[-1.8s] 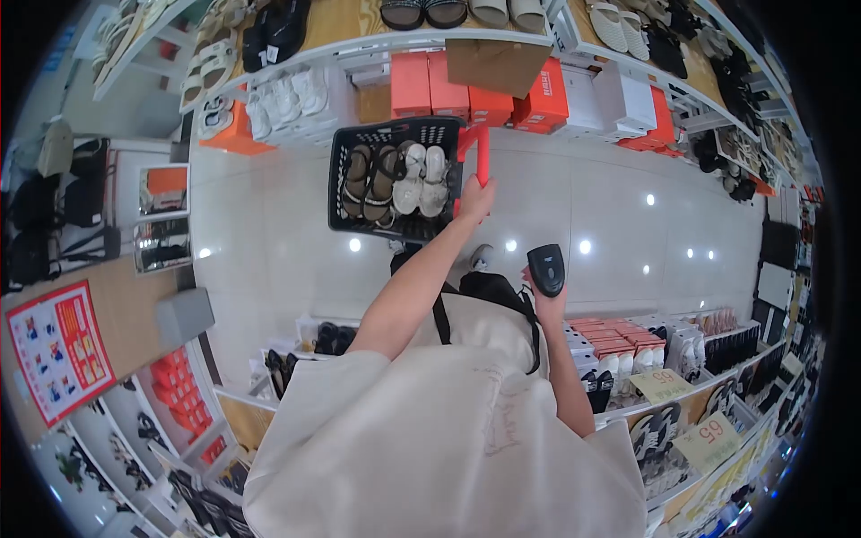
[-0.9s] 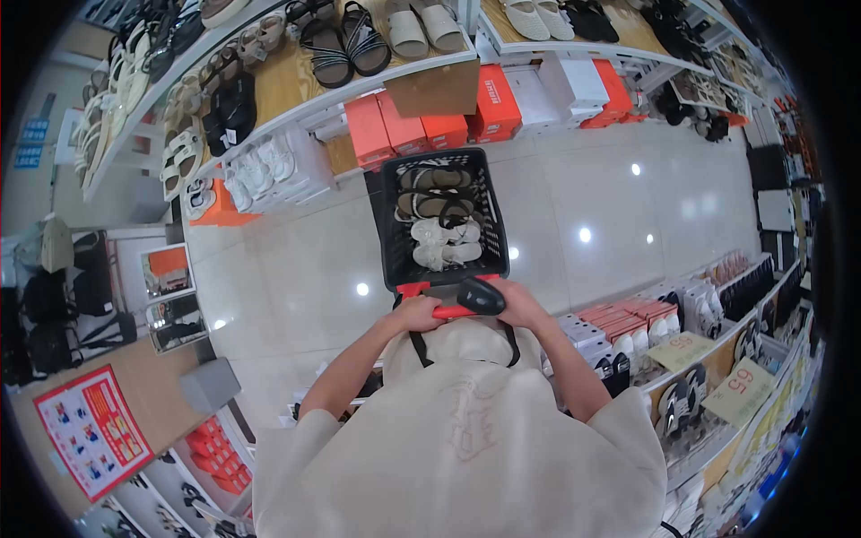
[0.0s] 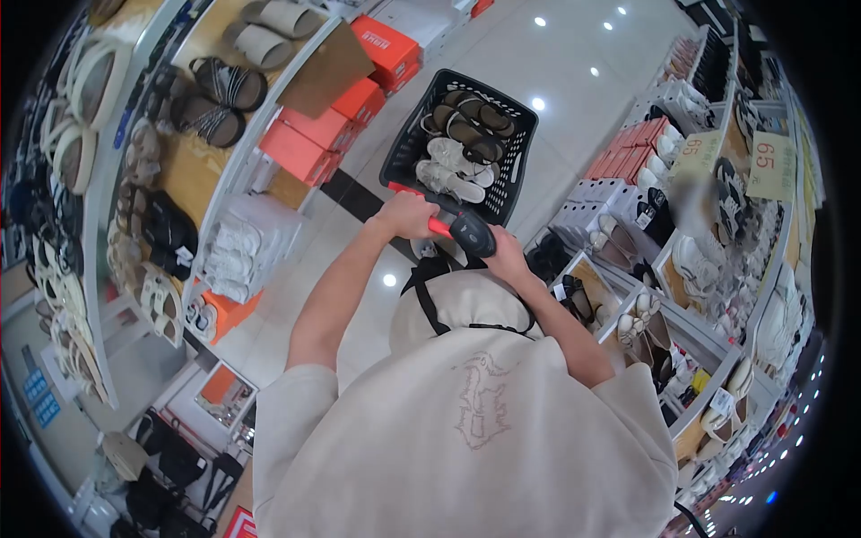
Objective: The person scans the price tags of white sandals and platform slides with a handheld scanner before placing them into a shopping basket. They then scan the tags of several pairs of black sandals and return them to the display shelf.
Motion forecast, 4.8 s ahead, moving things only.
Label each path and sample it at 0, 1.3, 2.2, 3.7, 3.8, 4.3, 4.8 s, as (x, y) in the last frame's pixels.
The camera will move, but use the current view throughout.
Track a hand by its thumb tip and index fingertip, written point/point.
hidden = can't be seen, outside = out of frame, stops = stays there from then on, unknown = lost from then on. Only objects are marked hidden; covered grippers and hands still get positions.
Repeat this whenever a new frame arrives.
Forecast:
black shopping basket with red handle: (461, 151) (542, 25) outside outside stops
black handheld barcode scanner: (472, 235) (597, 28) outside outside outside outside hidden
left hand: (435, 234)/(426, 220) (565, 14)/(559, 10) outside outside outside outside outside
right hand: (478, 246)/(480, 228) (592, 28)/(599, 32) outside outside outside outside unknown

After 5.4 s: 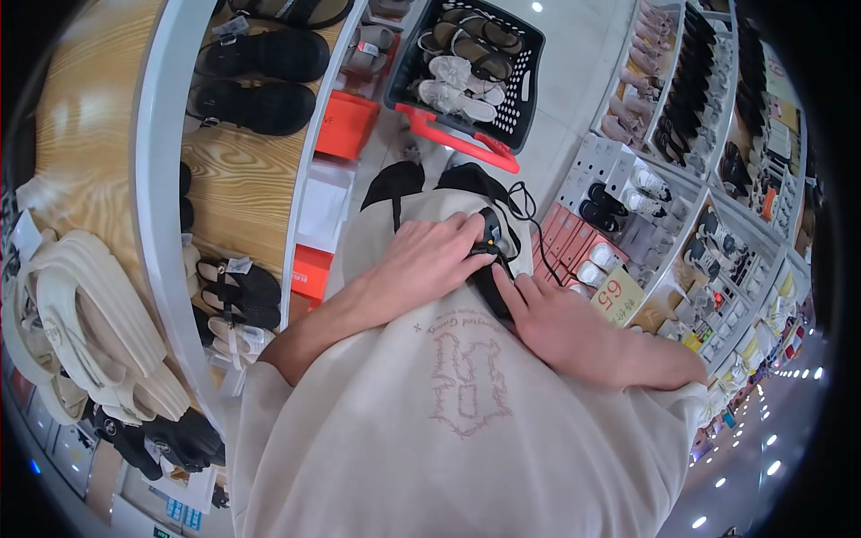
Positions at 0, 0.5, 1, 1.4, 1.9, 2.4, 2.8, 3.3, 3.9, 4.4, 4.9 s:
black handheld barcode scanner: (490, 262) (514, 254) (585, 217) (601, 199) (594, 194) (590, 178) (589, 174) (596, 182) (614, 188) (610, 216) (610, 216)
left hand: (484, 259)/(468, 237) (516, 276)/(499, 251) (613, 232)/(593, 218) (633, 209)/(619, 206) (610, 192)/(603, 189) (640, 202)/(617, 187) (637, 197)/(619, 188) (624, 189)/(607, 176) (641, 187)/(622, 177) (577, 113)/(571, 111) (534, 78)/(525, 77)
right hand: (517, 322)/(507, 269) (552, 311)/(545, 271) (649, 259)/(650, 234) (654, 180)/(655, 176) (606, 153)/(586, 155) (603, 134)/(583, 133) (599, 133)/(583, 135) (612, 141)/(595, 142) (611, 125)/(593, 133) (515, 70)/(512, 56) (504, 57)/(506, 43)

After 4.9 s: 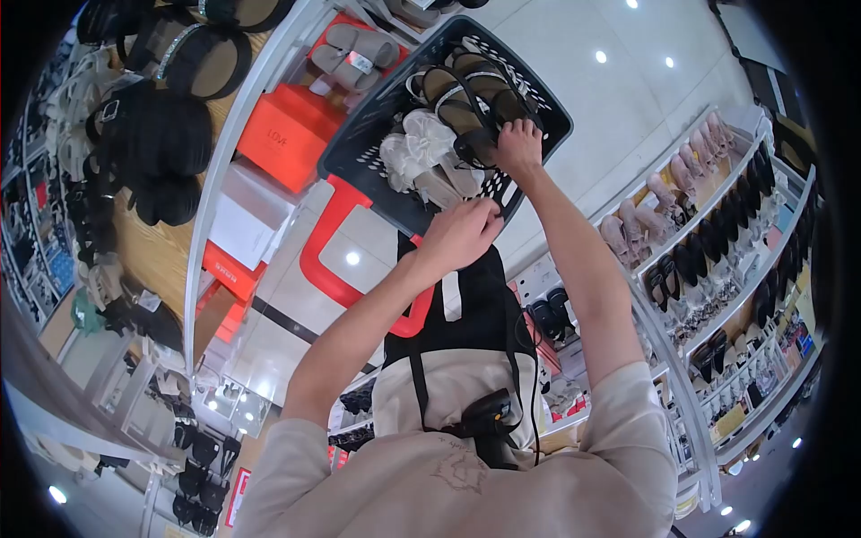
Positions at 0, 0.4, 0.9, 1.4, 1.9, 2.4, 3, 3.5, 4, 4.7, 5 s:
black sandal with rhinestone strap: (494, 91) (496, 90) (532, 250) (417, 407) (284, 443) (244, 434) (211, 452) (175, 504) (140, 483) (136, 471) (135, 459)
black sandal with rhinestone strap: (459, 113) (462, 119) (477, 284) (352, 407) (273, 452) (259, 446) (243, 473) (216, 482) (198, 464) (184, 463) (179, 459)
left hand: (500, 223)/(492, 212) (512, 284)/(511, 276) (405, 301)/(495, 287) (313, 490)/(365, 439) (266, 506)/(276, 482) (244, 469)/(239, 469) (231, 492)/(218, 480) (213, 503)/(195, 484) (197, 483)/(183, 464) (172, 480)/(164, 453) (175, 478)/(158, 456)
right hand: (498, 147)/(512, 127) (509, 137)/(517, 131) (559, 390)/(566, 363) (453, 515)/(458, 508) outside (299, 489)/(272, 461) (222, 499)/(206, 486) outside/(153, 521) (123, 499)/(119, 487) (113, 471)/(106, 466) (167, 481)/(151, 479)

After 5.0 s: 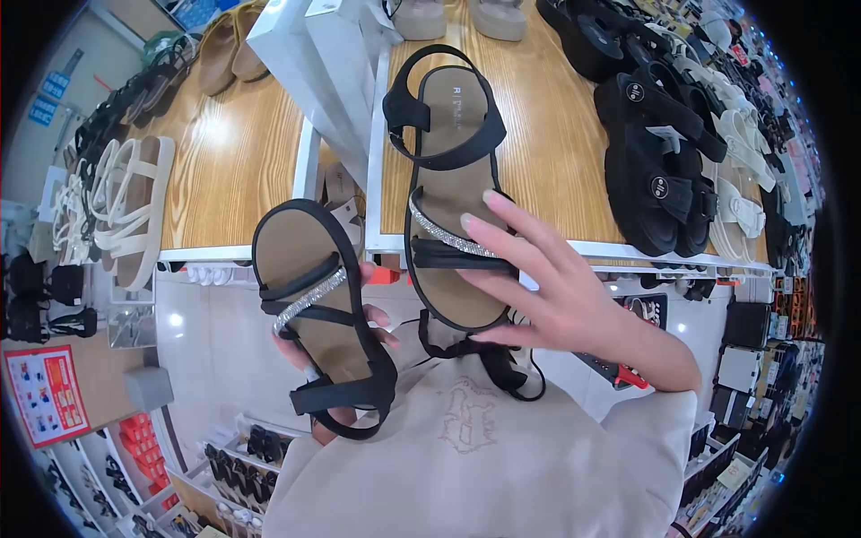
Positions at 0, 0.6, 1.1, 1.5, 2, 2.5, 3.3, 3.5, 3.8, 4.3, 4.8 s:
black sandal with rhinestone strap: (457, 192) (446, 135) (452, 138) (452, 138) (452, 138) (452, 138) (452, 138) (455, 137) stops
black sandal with rhinestone strap: (323, 316) (326, 335) (443, 345) (573, 320) (642, 276) (585, 209) (581, 182) (574, 159) (571, 148) stops
left hand: (266, 328)/(331, 255) (268, 346)/(331, 266) (402, 407)/(395, 271) (403, 380)/(440, 314) (551, 394)/(552, 349) (572, 312)/(575, 282) (503, 252)/(414, 181) (503, 241)/(413, 161) (494, 242)/(411, 161) (490, 234)/(421, 163) (484, 241)/(411, 166)
right hand: (492, 333)/(474, 272) (490, 264)/(471, 214) (537, 397)/(511, 327) (686, 299)/(684, 259) (752, 251)/(735, 197) (637, 266)/(648, 191) (565, 304)/(624, 211) (564, 278)/(618, 194) (560, 261)/(613, 180) (558, 258)/(610, 184) (554, 255)/(609, 182)

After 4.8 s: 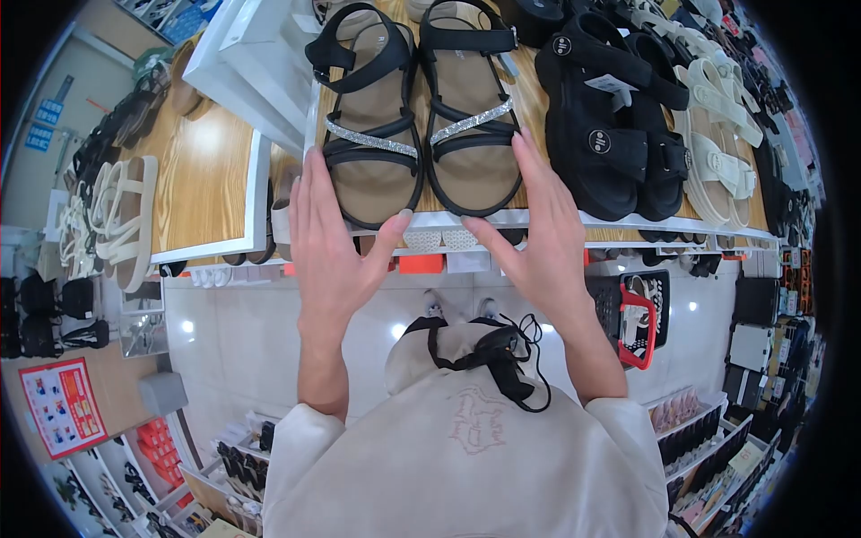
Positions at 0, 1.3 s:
black sandal with rhinestone strap: (370, 121) (498, 105)
black sandal with rhinestone strap: (471, 112) (544, 109)
left hand: (402, 217)/(320, 157) (612, 217)/(588, 160)
right hand: (477, 224)/(523, 141) (656, 217)/(694, 180)

